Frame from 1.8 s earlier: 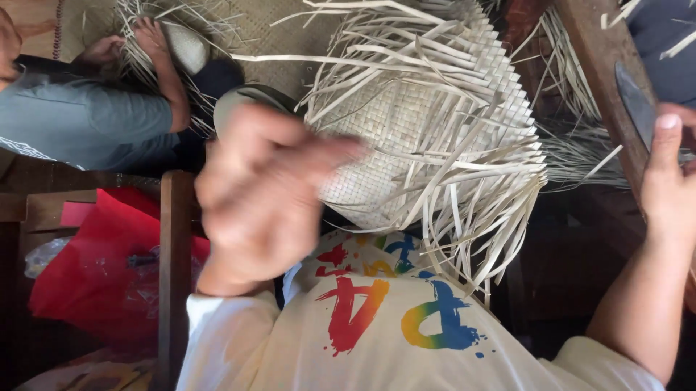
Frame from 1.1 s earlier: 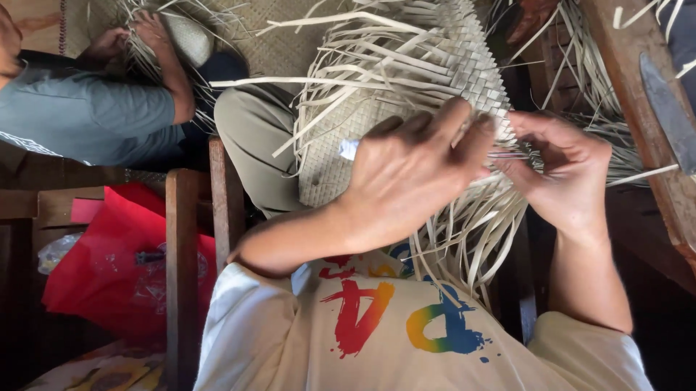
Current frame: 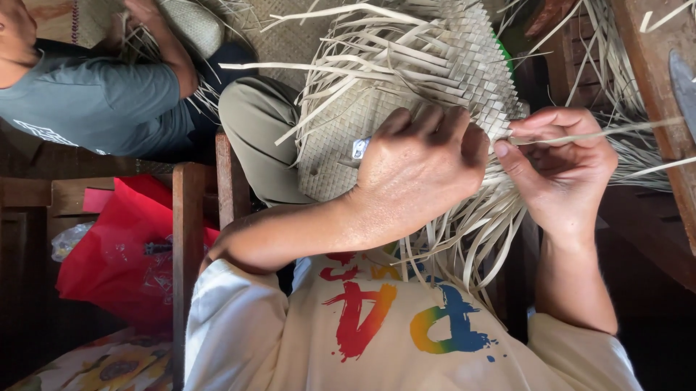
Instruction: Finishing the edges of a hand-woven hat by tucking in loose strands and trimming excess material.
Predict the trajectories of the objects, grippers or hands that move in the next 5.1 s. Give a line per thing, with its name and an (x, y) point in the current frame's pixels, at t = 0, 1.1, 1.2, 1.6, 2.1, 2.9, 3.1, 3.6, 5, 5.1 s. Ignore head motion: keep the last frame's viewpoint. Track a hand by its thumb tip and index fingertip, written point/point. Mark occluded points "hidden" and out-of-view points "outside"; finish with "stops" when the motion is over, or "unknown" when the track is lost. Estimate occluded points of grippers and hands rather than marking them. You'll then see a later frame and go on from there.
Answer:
woven straw hat with loose strands: (415, 114) (354, 105) (347, 106) (338, 116) (383, 125) (359, 111) (371, 114) (365, 110) (392, 112) (387, 112)
small metal weaving tool with white handle: (362, 150) (360, 106) (356, 118) hidden hidden (388, 170) (362, 100) (363, 87) (358, 108) (359, 119)
left hand: (450, 133)/(453, 155) (419, 119)/(450, 135) (434, 120)/(449, 134) (479, 118)/(471, 131) (391, 51)/(411, 82) (481, 132)/(454, 157) (457, 107)/(455, 122) (462, 128)/(457, 137) (413, 132)/(457, 137) (439, 129)/(454, 137)
right hand: (496, 142)/(526, 123) (497, 142)/(536, 104) (496, 143)/(540, 107) (487, 145)/(523, 107) (497, 133)/(507, 118) (491, 128)/(495, 127) (496, 129)/(501, 119) (497, 147)/(505, 137) stops

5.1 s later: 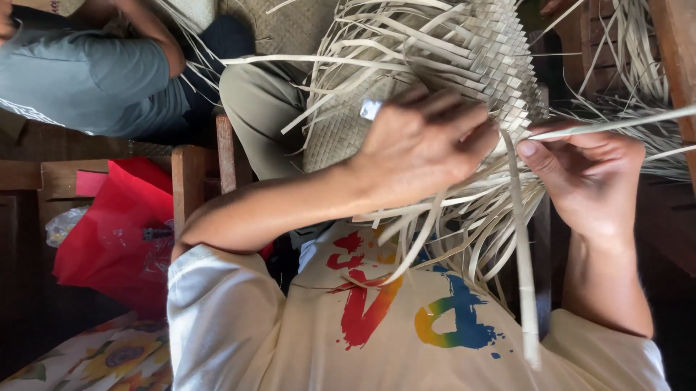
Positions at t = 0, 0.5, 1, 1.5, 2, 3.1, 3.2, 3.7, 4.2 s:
small metal weaving tool with white handle: (371, 110) (380, 80) (399, 76) (391, 85) (400, 74) (499, 124) (501, 123) (406, 64) (470, 108)
left hand: (457, 122)/(473, 132) (435, 110)/(484, 129) (488, 123)/(491, 133) (478, 121)/(488, 127) (475, 109)/(489, 132) (490, 121)/(482, 113) (490, 122)/(485, 117) (491, 115)/(479, 116) (505, 139)/(512, 86)
right hand: (519, 145)/(528, 130) (518, 140)/(530, 122) (520, 155)/(528, 132) (516, 140)/(526, 124) (521, 146)/(530, 127) (535, 142)/(543, 129) (534, 142)/(542, 131) (530, 145)/(539, 129) (515, 149)/(531, 120)

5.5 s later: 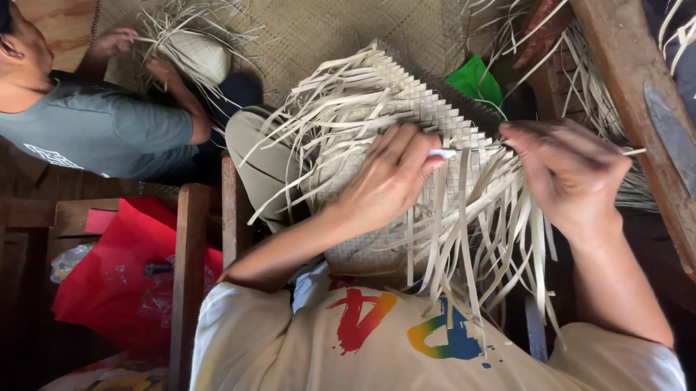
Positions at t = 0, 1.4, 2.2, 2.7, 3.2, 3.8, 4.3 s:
woven straw hat with loose strands: (408, 163) (409, 168) (404, 170) (397, 176) stops
small metal weaving tool with white handle: (446, 153) (446, 159) (440, 161) (437, 172) (419, 180) (407, 193) (417, 186)
left hand: (435, 158)/(432, 152) (438, 166)/(432, 156) (435, 164)/(425, 159) (419, 167)/(426, 167) (373, 203)/(440, 178) (417, 199)/(415, 186) (408, 187)/(423, 186)
right hand: (509, 140)/(509, 133) (531, 137)/(511, 136) (513, 161)/(495, 150) (480, 182)/(480, 162) (458, 191)/(467, 175) (459, 199)/(474, 176) (460, 195)/(473, 175)

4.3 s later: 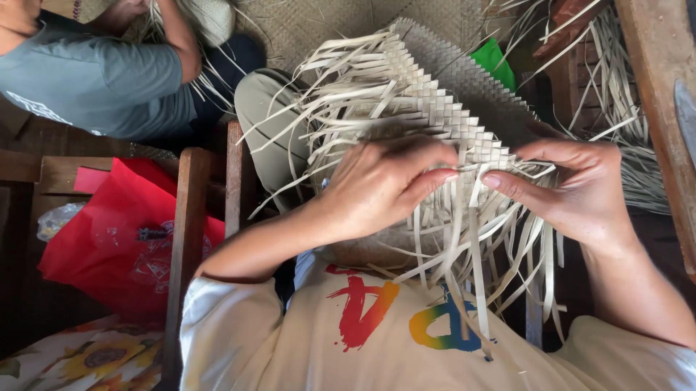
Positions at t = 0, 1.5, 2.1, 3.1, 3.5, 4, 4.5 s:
woven straw hat with loose strands: (426, 152) (427, 155) (426, 148) (410, 127) (413, 133) (457, 122) (457, 122)
small metal weaving tool with white handle: (451, 168) (292, 169) hidden hidden (317, 138) (428, 115) (446, 133)
left hand: (440, 169)/(459, 169) (406, 210)/(380, 185) (467, 120)/(470, 91) (369, 99)/(387, 77) (462, 145)/(459, 130) (457, 129)/(447, 117) (513, 160)/(470, 167)
right hand: (488, 182)/(505, 162) (515, 167)/(519, 164) (503, 156)/(508, 138) (484, 118)/(491, 112) (507, 148)/(510, 126) unknown

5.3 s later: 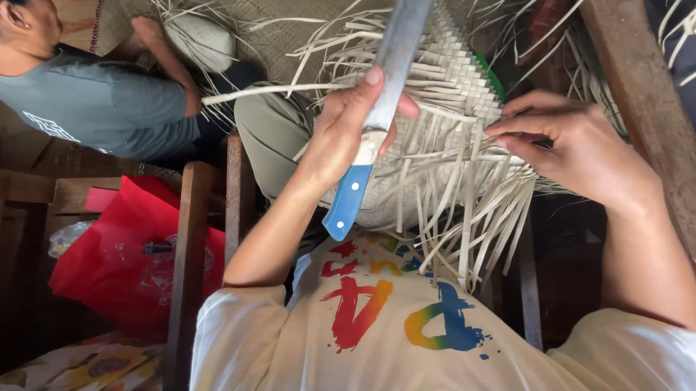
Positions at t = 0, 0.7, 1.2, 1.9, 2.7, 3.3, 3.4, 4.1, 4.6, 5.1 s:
woven straw hat with loose strands: (424, 130) (416, 126) (406, 124) (386, 120) (414, 129) (403, 123) (404, 125) (384, 120) (408, 126) (413, 126)
knife with blue handle: (384, 103) (408, 119) (412, 147) (426, 103) (386, 136) (399, 130) (415, 124) (412, 110) (358, 152) (367, 146)
left hand: (375, 83)/(416, 115) (416, 118)/(451, 127) (395, 146)/(442, 161) (449, 107)/(447, 61) (400, 106)/(431, 78) (418, 105)/(436, 121) (429, 114)/(450, 116) (441, 106)/(443, 61) (365, 121)/(391, 86) (376, 123)/(408, 97)
right hand: (503, 143)/(488, 134) (500, 158)/(488, 147) (543, 170)/(533, 166) (450, 126)/(458, 113) (511, 144)/(507, 136) (516, 153)/(511, 147) (507, 143)/(507, 135) (451, 112)/(461, 108) (547, 118)/(552, 109) (501, 169)/(497, 158)

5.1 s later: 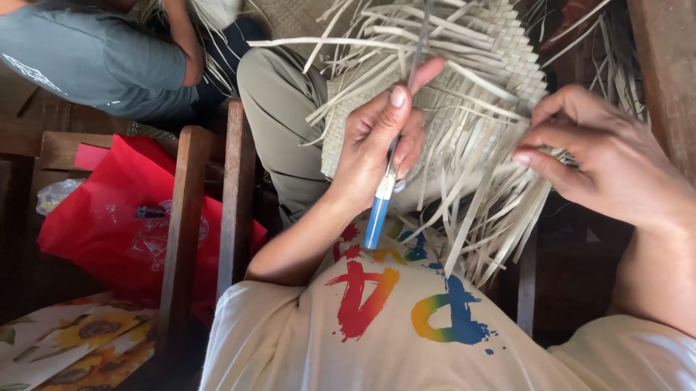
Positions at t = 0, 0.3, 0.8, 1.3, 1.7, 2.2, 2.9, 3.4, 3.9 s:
woven straw hat with loose strands: (440, 109) (434, 104) (416, 103) (419, 104) (439, 111) (429, 104) (429, 104) (412, 103) (408, 107)
knife with blue handle: (402, 125) (421, 116) (473, 90) (481, 110) (342, 112) (405, 115) (386, 108) (416, 96) (440, 102)
small metal weaving tool with white handle: (399, 186) (404, 190) (449, 122) (453, 127) (381, 161) (388, 166) (397, 173) (411, 143) (425, 111)
left hand: (402, 101)/(439, 75) (424, 102)/(454, 106) (485, 113)/(496, 79) (485, 122)/(499, 72) (336, 104)/(369, 114) (391, 104)/(414, 154) (370, 86)/(410, 55) (411, 104)/(427, 93) (447, 103)/(449, 56)
right hand: (524, 165)/(521, 153) (545, 196)/(546, 204) (514, 101)/(519, 104) (500, 96)/(508, 98) (544, 138)/(542, 128) (514, 191)/(498, 181) (520, 167)/(487, 162) (485, 131)/(487, 121) (459, 123)/(466, 118)

